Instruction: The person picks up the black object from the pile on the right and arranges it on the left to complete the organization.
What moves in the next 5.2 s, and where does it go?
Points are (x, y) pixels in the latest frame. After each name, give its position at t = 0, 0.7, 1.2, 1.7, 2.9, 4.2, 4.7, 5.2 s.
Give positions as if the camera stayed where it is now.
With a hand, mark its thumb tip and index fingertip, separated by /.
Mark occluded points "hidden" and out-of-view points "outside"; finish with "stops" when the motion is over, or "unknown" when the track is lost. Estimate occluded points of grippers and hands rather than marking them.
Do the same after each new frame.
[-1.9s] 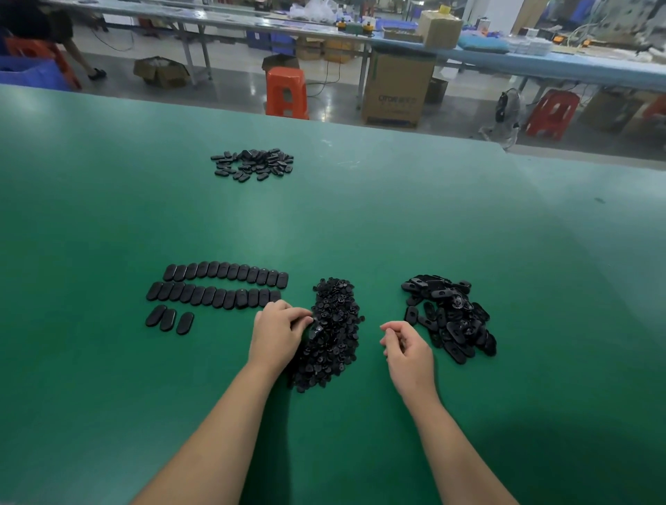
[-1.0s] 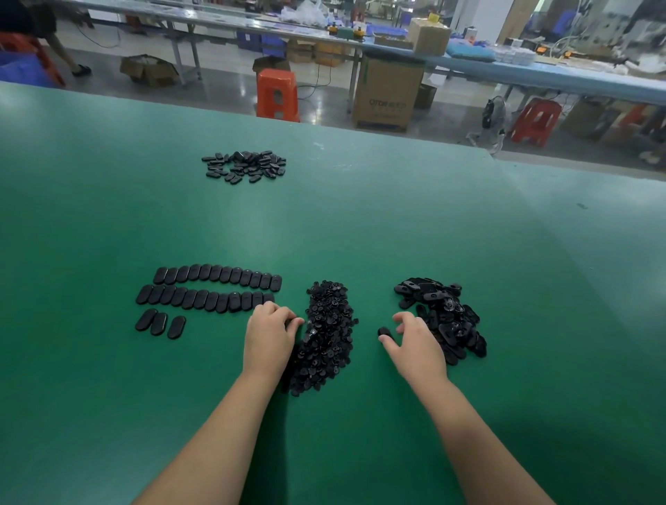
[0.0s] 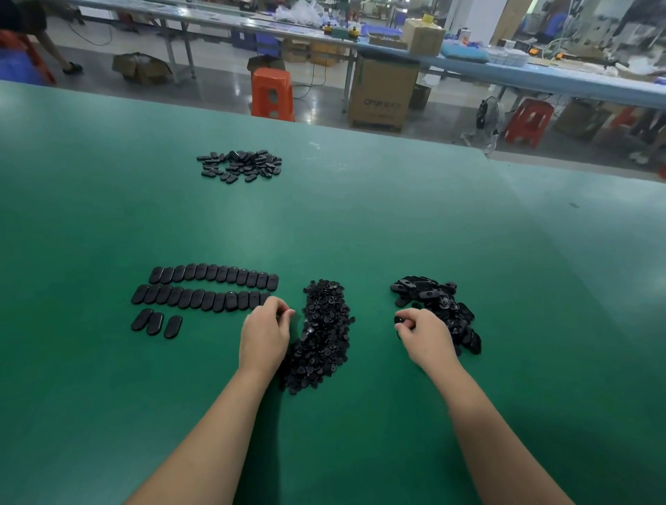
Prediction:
black oval plastic shell: (400, 321) (369, 320) (362, 329) (359, 328) (372, 327) (375, 330) (373, 330) (227, 329)
small black plastic button: (292, 311) (293, 312) (289, 310) (318, 307) (365, 326) hidden hidden hidden
left hand: (289, 311)/(287, 317) (291, 315)/(290, 306) (285, 315)/(292, 311) (316, 309)/(319, 307) (366, 331)/(367, 330) (364, 331)/(367, 329) (363, 329)/(371, 318) (226, 331)/(212, 328)
right hand: (401, 324)/(397, 314) (374, 330)/(368, 318) (372, 336)/(364, 327) (369, 334)/(361, 325) (373, 333)/(370, 330) (371, 331)/(369, 330) stops

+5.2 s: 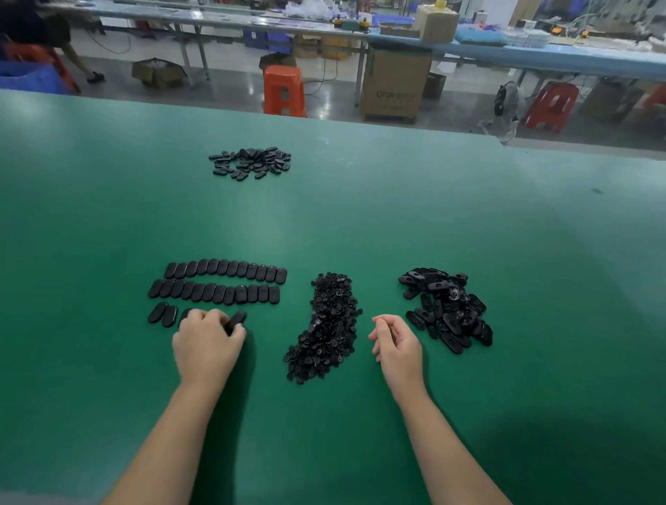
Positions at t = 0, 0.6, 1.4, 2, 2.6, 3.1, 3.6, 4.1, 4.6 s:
black oval plastic shell: (236, 322) (198, 315) (183, 319) stops
black oval plastic shell: (415, 320) (415, 320) (415, 320) (415, 320) (395, 314) (388, 313) (387, 323) (379, 316) (370, 328)
black oval plastic shell: (184, 315) (185, 313) (171, 318) stops
left hand: (236, 323)/(223, 321) (201, 339)/(195, 330) (301, 314)/(302, 315) (304, 312)/(303, 318) (302, 314)/(301, 321) (302, 312)/(303, 319) (306, 315)/(307, 322) (298, 310)/(300, 318) (294, 314)/(299, 312)
right hand: (379, 322)/(371, 325) (378, 324)/(369, 328) (377, 327)/(368, 329) (372, 329)/(364, 329) (398, 327)/(399, 326) (389, 319)/(390, 311) (388, 325)/(389, 312) (383, 321)/(381, 307) (376, 323)/(376, 329)

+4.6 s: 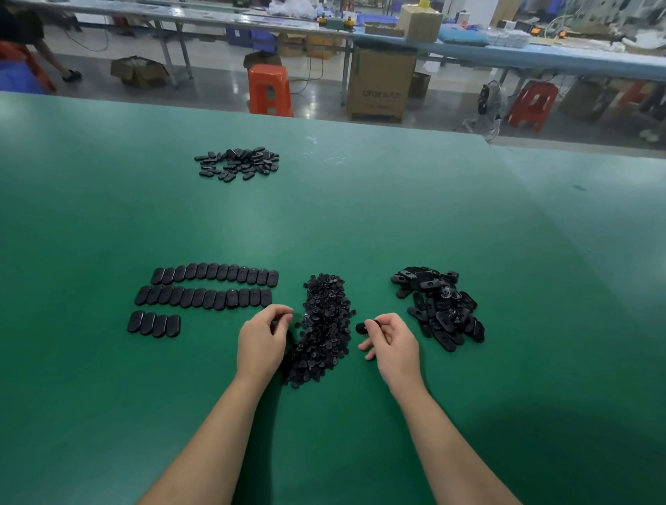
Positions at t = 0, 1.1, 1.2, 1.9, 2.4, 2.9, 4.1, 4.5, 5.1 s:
black oval plastic shell: (364, 328) (374, 318) stops
small black plastic button: (292, 312) (290, 312) (291, 313) (293, 316) (366, 315) hidden hidden hidden hidden
left hand: (287, 317)/(293, 314) (286, 317)/(292, 315) (286, 318)/(292, 316) (287, 320)/(294, 316) (361, 318)/(366, 317) (367, 318)/(374, 318) (368, 321)/(374, 319) (369, 322)/(370, 323) (370, 318)/(373, 308)
right hand: (370, 323)/(371, 329) (373, 321)/(373, 323) (376, 322)/(376, 317) (378, 320)/(373, 314) (381, 320)/(373, 312) (380, 321)/(374, 315) (376, 322)/(369, 316) (378, 324)/(369, 319) (380, 319)/(374, 320)

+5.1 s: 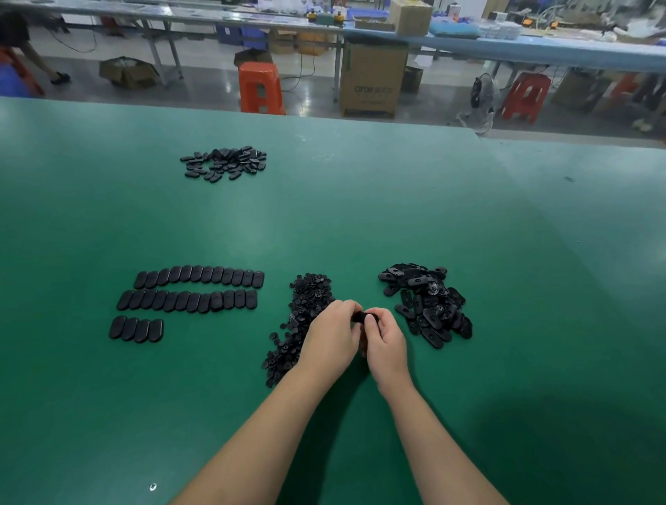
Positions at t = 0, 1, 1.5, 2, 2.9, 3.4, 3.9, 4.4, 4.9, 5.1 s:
black oval plastic shell: (156, 330) (147, 327) (143, 325) (148, 323) (154, 323) stops
black oval plastic shell: (363, 317) (202, 328) (156, 329) (163, 327) stops
black oval plastic shell: hidden hidden hidden hidden hidden hidden (402, 311) (401, 301) (370, 307) (364, 319)
black oval plastic shell: (118, 327) (118, 327) (102, 327) (106, 323) (118, 322) stops
black oval plastic shell: (129, 329) (129, 329) (116, 324) (123, 324) (130, 324) stops
black oval plastic shell: (142, 330) (142, 330) (128, 327) (136, 323) (142, 324) stops
left hand: (355, 318)/(359, 307) (206, 350)/(196, 334) (171, 347)/(151, 330) (167, 338)/(148, 320) (266, 321)/(270, 319) (273, 331)/(274, 331) (273, 332)/(276, 329) (269, 329)/(273, 329) (261, 328)/(268, 312) (261, 328)/(270, 320)
right hand: (367, 318)/(360, 319) (365, 319)/(358, 318) (364, 320)/(358, 319) (364, 320)/(356, 321) (362, 323)/(354, 323) (374, 314)/(366, 312) (407, 314)/(408, 306) (403, 302)/(405, 300) (368, 317)/(369, 301) (362, 322)/(365, 319)

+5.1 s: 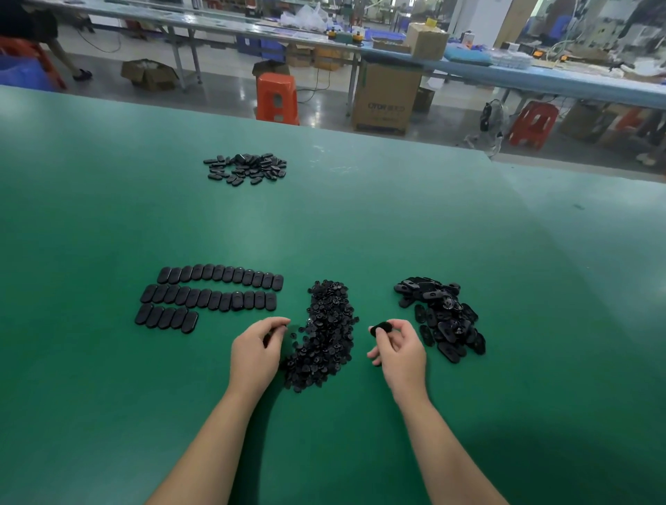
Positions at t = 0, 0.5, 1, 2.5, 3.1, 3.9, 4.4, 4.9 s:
black oval plastic shell: (381, 328) (377, 330) (380, 321) (373, 325) (381, 329) (386, 329) (305, 309) (215, 333)
small black plastic button: (287, 325) (285, 322) (365, 326) hidden hidden hidden hidden hidden
left hand: (280, 330)/(289, 322) (283, 324)/(286, 326) (359, 326)/(361, 327) (372, 328)/(366, 321) (371, 329)/(374, 332) (374, 329)/(379, 329) (304, 313)/(299, 309) (218, 337)/(220, 334)

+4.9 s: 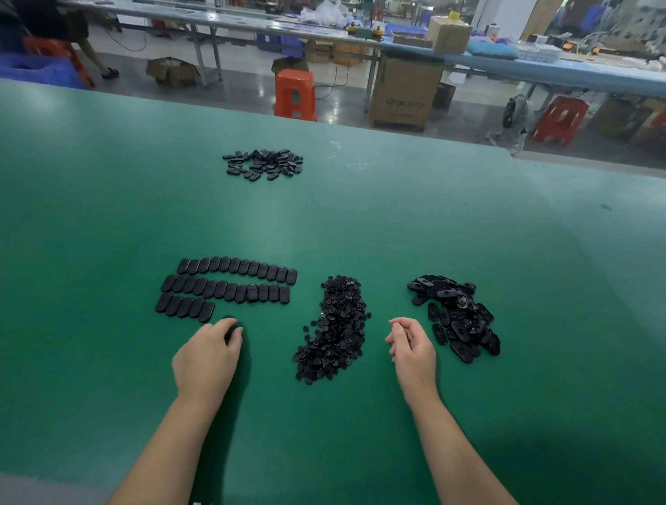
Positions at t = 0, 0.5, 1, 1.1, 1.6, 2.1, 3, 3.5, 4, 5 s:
black oval plastic shell: (230, 324) (223, 313) stops
black oval plastic shell: (439, 333) (439, 333) (439, 333) (439, 333) (439, 333) (419, 333) (400, 321) (388, 329) stops
small black plastic button: hidden hidden hidden hidden (312, 323) (312, 324) (304, 317) (299, 312) stops
left hand: (233, 327)/(234, 324) (215, 316)/(223, 311) (308, 316)/(307, 316) (311, 317)/(308, 317) (304, 319)/(302, 322) (304, 320)/(299, 326) (301, 318)/(295, 323) (293, 315)/(297, 314) (289, 313)/(293, 313) (288, 312)/(295, 310)
right hand: (395, 327)/(388, 326) (395, 326)/(387, 329) (393, 327)/(386, 329) (394, 326)/(387, 329) (406, 334)/(396, 332) (424, 338)/(424, 338) (400, 323)/(402, 312) (397, 328)/(385, 321) (382, 336)/(386, 338) (388, 332)/(387, 318)

